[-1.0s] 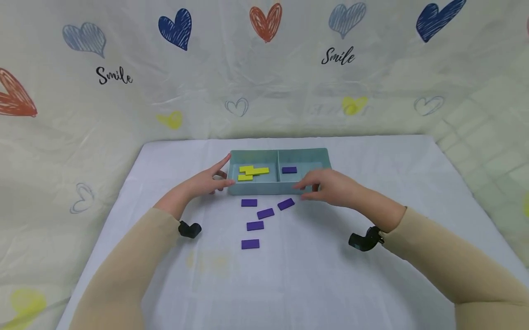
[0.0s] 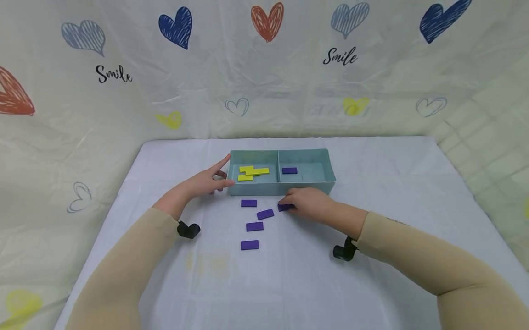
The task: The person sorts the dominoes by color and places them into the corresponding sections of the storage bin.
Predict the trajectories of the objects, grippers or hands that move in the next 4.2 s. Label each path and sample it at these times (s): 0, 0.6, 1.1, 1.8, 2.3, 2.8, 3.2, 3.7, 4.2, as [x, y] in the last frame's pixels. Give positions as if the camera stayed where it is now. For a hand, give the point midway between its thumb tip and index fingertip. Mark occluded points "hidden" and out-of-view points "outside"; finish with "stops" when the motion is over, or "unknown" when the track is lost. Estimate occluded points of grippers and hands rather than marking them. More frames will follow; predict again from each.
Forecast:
purple domino: [286, 207] [288, 203] [297, 181] [307, 167] stops
right hand: [291, 210] [295, 207] [304, 183] [313, 170] [312, 171] [310, 168] [311, 174] [305, 191] [275, 222]

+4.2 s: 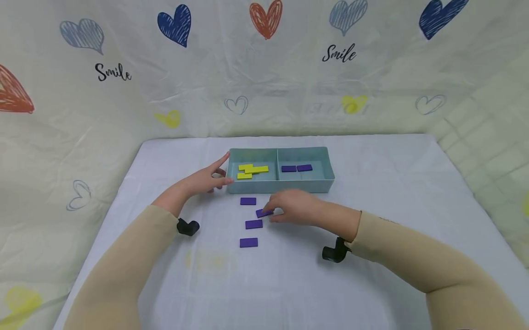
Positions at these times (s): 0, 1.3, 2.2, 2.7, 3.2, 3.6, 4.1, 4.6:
purple domino: [249, 242] [248, 242] [292, 166] [292, 171] stops
right hand: [274, 220] [254, 245] [298, 171] [299, 173] unknown

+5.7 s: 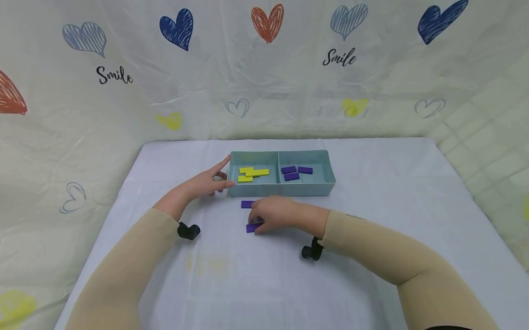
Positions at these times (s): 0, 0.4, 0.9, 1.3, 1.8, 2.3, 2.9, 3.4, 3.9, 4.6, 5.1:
purple domino: [255, 227] [255, 227] [258, 219] [271, 193] [296, 167] [303, 168] [290, 170] stops
right hand: [259, 231] [259, 231] [262, 223] [277, 198] [303, 171] [309, 172] [296, 173] [295, 170] [301, 178] [289, 205] [272, 218]

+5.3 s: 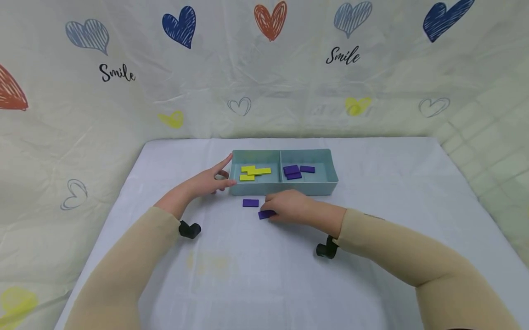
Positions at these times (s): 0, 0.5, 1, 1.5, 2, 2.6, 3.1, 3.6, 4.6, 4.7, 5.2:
purple domino: [267, 214] [267, 214] [283, 190] [310, 165] stops
right hand: [272, 218] [273, 218] [289, 194] [317, 170] [314, 169] [313, 170] [312, 168] [303, 178] [264, 208] [263, 208] [258, 209]

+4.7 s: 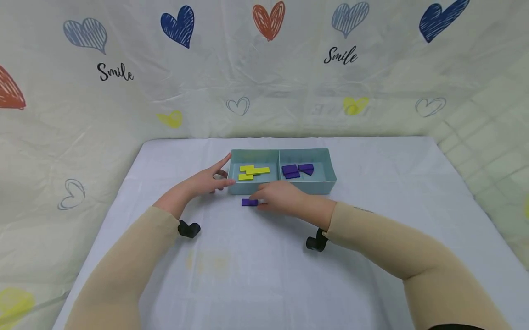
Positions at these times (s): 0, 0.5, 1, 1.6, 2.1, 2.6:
purple domino: [250, 203] [250, 202] [251, 206] [266, 201] [302, 174] [310, 164]
right hand: [261, 207] [256, 208] [258, 209] [274, 205] [310, 179] [316, 169]

